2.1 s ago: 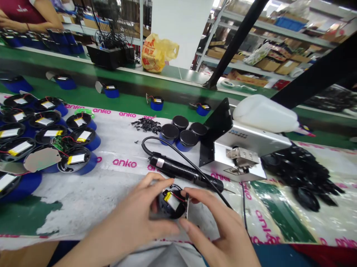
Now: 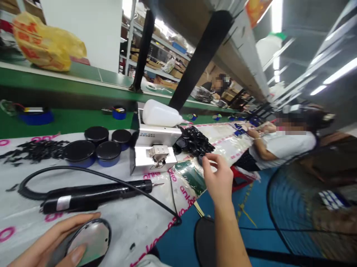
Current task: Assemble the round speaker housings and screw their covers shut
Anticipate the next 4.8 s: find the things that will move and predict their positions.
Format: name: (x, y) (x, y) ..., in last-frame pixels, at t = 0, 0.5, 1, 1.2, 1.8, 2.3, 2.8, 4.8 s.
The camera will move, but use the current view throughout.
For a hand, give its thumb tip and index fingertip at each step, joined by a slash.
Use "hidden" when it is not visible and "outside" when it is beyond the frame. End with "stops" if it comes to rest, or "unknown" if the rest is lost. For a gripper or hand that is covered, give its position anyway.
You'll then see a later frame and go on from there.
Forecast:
round blue speaker housing: hidden hidden hidden (83, 251) (77, 255) (67, 264) (67, 263) (117, 202)
round black speaker cover: (203, 160) (199, 171) (150, 211) (128, 230) (88, 256) (76, 258) (76, 256) (118, 201)
black electric screwdriver: (98, 197) (98, 197) (98, 197) (98, 197) (98, 197) (98, 197) (98, 197) (205, 98)
right hand: (199, 159)/(199, 155) (197, 174)/(203, 161) (170, 204)/(148, 182) (127, 257)/(122, 209) outside/(74, 233) outside/(60, 244) (91, 261)/(69, 236) (206, 113)/(185, 105)

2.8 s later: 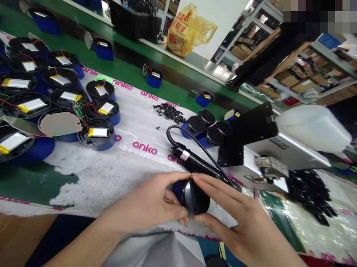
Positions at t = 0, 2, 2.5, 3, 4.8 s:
round blue speaker housing: (189, 195) (217, 181) (215, 180) (216, 181) (210, 181)
round black speaker cover: (195, 196) (218, 181) (218, 181) (219, 182) (216, 183)
left hand: (195, 218)/(203, 179) (233, 181)/(220, 175) (233, 180)/(225, 177) (232, 181)/(227, 181) (219, 203)/(227, 180)

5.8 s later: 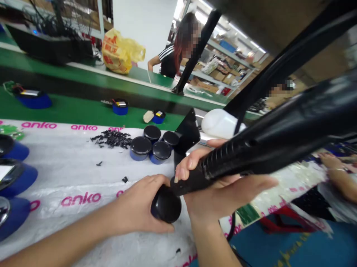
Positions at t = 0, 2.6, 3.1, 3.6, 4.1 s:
round blue speaker housing: (164, 205) hidden outside stops
round black speaker cover: (168, 204) hidden outside stops
black electric screwdriver: (265, 145) hidden hidden (146, 181) (172, 193)
round blue speaker housing: hidden hidden hidden (59, 206) (124, 222)

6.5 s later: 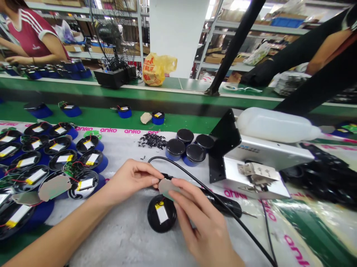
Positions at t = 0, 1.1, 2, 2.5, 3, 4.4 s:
round blue speaker housing: (162, 213) (165, 229) (164, 225) (159, 227) (161, 228) (163, 225)
left hand: (163, 183)/(164, 179) (171, 252)/(173, 205) (171, 218)/(169, 208) (162, 241)/(168, 202) (162, 221)/(168, 201) (165, 225)/(166, 198)
right hand: (181, 206)/(169, 193) (174, 244)/(165, 216) (175, 241)/(169, 212) (173, 242)/(157, 225) (170, 233)/(157, 219) (169, 237)/(163, 221)

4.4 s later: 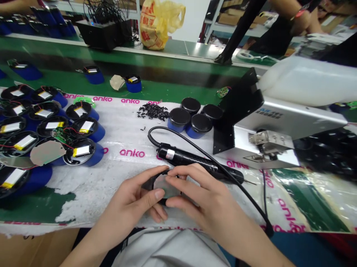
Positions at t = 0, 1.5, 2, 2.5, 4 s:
round blue speaker housing: (165, 188) hidden hidden hidden (157, 195)
round black speaker cover: hidden outside (352, 164) (239, 202) (162, 195)
right hand: (171, 197)/(165, 184) outside (334, 173)/(342, 174) (244, 206)/(240, 198) (163, 218)/(159, 180)

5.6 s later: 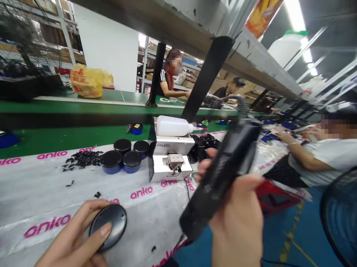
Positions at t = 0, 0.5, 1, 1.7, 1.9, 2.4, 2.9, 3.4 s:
black electric screwdriver: (222, 177) (226, 121) (179, 164) (191, 145) (227, 132) (185, 160) (160, 161) (167, 163)
round blue speaker housing: hidden (137, 201) (136, 202) (135, 202) (137, 201) (139, 214) stops
round black speaker cover: hidden (138, 201) (138, 200) (138, 201) (139, 200) (143, 213) stops
right hand: (249, 178)/(208, 159) (232, 127)/(208, 117) (188, 150)/(164, 139) (210, 144)/(175, 134) (251, 130)/(209, 119) (240, 145)/(170, 138) (168, 149)/(144, 148) (183, 161)/(145, 159)

